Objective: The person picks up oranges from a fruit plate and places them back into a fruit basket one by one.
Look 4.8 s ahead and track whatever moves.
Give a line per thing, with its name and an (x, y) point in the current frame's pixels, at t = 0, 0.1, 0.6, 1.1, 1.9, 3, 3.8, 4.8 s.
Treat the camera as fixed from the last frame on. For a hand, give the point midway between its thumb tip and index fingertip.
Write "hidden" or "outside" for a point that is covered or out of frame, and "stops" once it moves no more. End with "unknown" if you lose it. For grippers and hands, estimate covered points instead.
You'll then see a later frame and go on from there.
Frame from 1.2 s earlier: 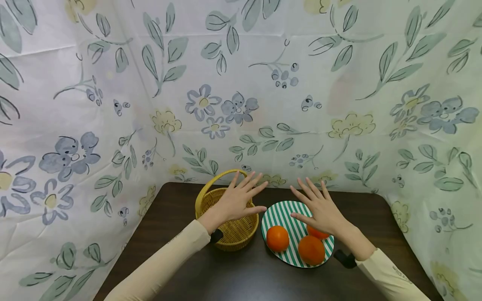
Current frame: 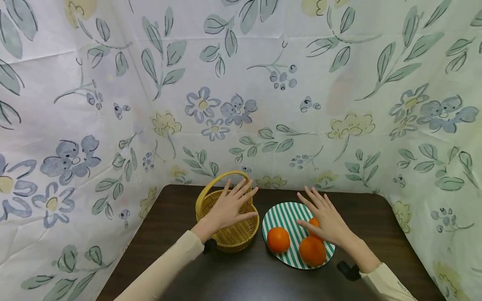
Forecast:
left hand: (257, 202) (257, 202) (252, 204) (245, 206) (236, 213) (208, 213) (204, 218) (205, 225)

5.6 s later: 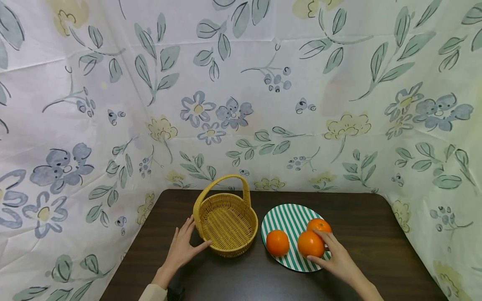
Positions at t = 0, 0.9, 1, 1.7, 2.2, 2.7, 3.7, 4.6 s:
orange: (311, 246) (299, 229) (297, 227) (286, 221) (277, 220) (267, 218) (259, 217) (251, 216)
right hand: (310, 244) (298, 228) (297, 227) (286, 221) (275, 219) (266, 217) (256, 216) (249, 215)

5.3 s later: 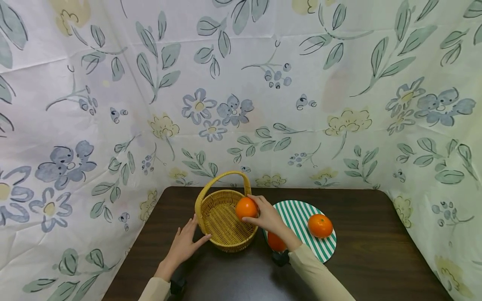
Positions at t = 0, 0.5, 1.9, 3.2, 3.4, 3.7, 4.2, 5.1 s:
orange: (247, 209) (246, 211) (241, 210) (218, 223) stops
right hand: (244, 208) (242, 209) (236, 209) (237, 209) (238, 209) (241, 207) (247, 206) (259, 209)

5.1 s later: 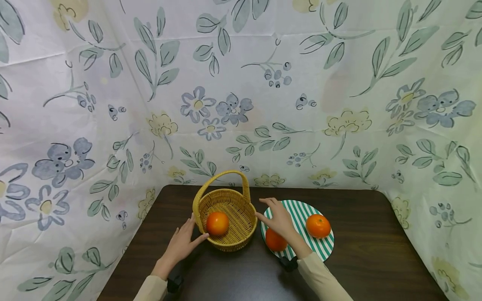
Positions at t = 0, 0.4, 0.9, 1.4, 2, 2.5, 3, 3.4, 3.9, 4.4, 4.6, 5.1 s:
orange: (276, 238) (276, 238) (276, 238) (276, 238) (276, 238) (276, 238) (276, 237) (276, 238) (275, 235) (271, 228) (270, 226) (267, 222)
right hand: (257, 208) (260, 213) (263, 217) (265, 222) (268, 227) (270, 233) (269, 237) (269, 238) (268, 235) (265, 229) (264, 226) (260, 220)

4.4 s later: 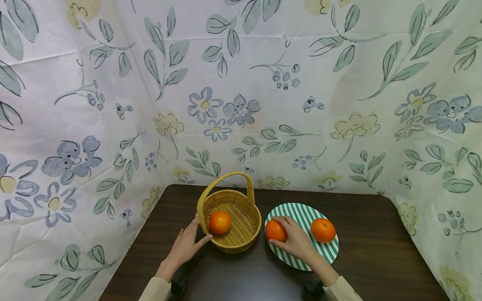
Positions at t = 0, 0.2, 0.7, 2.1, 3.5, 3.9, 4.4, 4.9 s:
orange: (276, 231) (275, 228) (272, 224) (259, 215) (248, 215) (245, 215) (244, 215) (241, 214)
right hand: (270, 231) (269, 228) (265, 223) (252, 215) (241, 215) (238, 216) stops

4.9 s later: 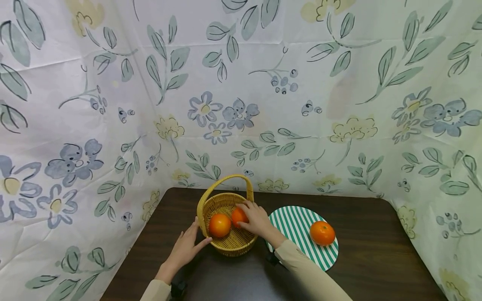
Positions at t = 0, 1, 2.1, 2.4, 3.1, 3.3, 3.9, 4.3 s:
right hand: (235, 215) (241, 214) (260, 214) (264, 214) (278, 216) (282, 217) (292, 220) (297, 221)

